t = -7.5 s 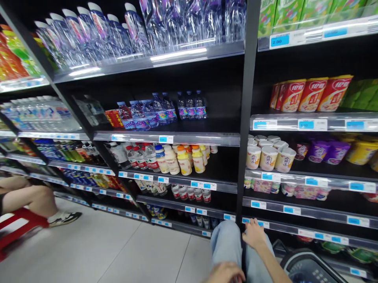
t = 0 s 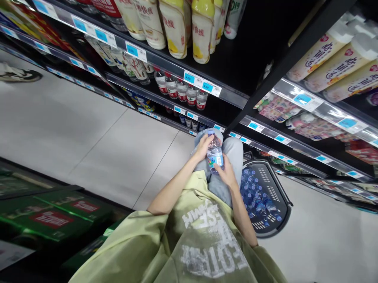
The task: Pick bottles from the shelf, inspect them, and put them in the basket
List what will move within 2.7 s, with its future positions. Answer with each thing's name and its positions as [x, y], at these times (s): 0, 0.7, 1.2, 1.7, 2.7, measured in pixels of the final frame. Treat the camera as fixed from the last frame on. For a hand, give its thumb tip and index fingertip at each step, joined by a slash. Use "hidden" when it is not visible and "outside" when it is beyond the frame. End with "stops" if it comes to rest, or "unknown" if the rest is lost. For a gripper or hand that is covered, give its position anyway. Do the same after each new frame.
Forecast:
small clear water bottle with blue cap: [214, 153] [214, 153] [214, 153] [217, 162] [214, 168]
left hand: [215, 135]/[215, 138] [215, 136]/[217, 139] [210, 131]/[217, 139] [213, 137]/[222, 144] [212, 144]/[220, 149]
right hand: [212, 164]/[217, 153] [207, 168]/[218, 151] [207, 169]/[218, 152] [218, 173]/[210, 164] [220, 178]/[207, 173]

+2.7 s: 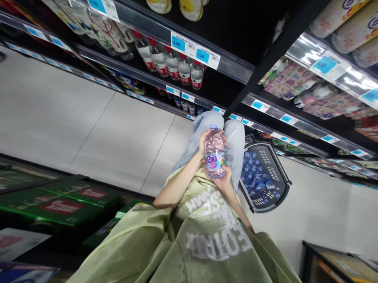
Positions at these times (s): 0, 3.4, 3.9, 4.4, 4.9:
small clear water bottle with blue cap: [214, 153] [208, 148] [211, 147] [213, 147] [215, 146]
left hand: [211, 128]/[220, 133] [199, 121]/[208, 122] [198, 124]/[206, 123] [200, 124]/[208, 123] [202, 123]/[209, 123]
right hand: [221, 164]/[206, 158] [204, 164]/[220, 155] [218, 163]/[220, 153] [222, 160]/[223, 153] [210, 160]/[222, 156]

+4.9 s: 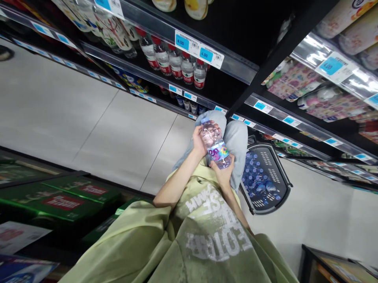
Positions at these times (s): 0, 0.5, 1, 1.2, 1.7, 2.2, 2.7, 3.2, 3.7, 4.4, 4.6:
small clear water bottle with blue cap: [216, 145] [214, 148] [213, 148] [214, 148] [214, 148] [212, 150] [212, 150] [212, 150] [209, 152] [214, 168] [217, 172]
left hand: [204, 123]/[211, 123] [200, 121]/[212, 117] [203, 122]/[213, 118] [204, 121]/[215, 121] [208, 123]/[219, 122] [207, 123]/[219, 122] [207, 123]/[219, 121] [208, 122]/[219, 125] [212, 127]/[222, 130] [229, 151]/[231, 153] [231, 158]/[232, 157]
right hand: [211, 160]/[224, 156] [225, 160]/[218, 162] unknown

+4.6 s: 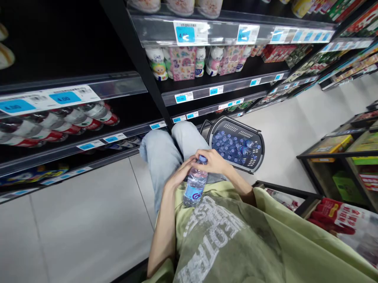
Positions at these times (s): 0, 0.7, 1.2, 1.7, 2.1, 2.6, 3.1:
small clear water bottle with blue cap: [196, 183] [239, 172] [265, 163] [253, 157] [252, 151] stops
right hand: [192, 165]/[197, 162] [250, 155]/[254, 164] [272, 155]/[274, 158] [259, 152]/[260, 154] [252, 153]/[254, 155] [251, 152]/[254, 153] [250, 157]/[253, 157]

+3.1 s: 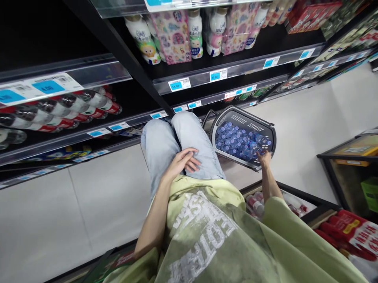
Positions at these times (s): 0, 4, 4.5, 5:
right hand: [257, 152]/[261, 153] [166, 123]/[166, 119] stops

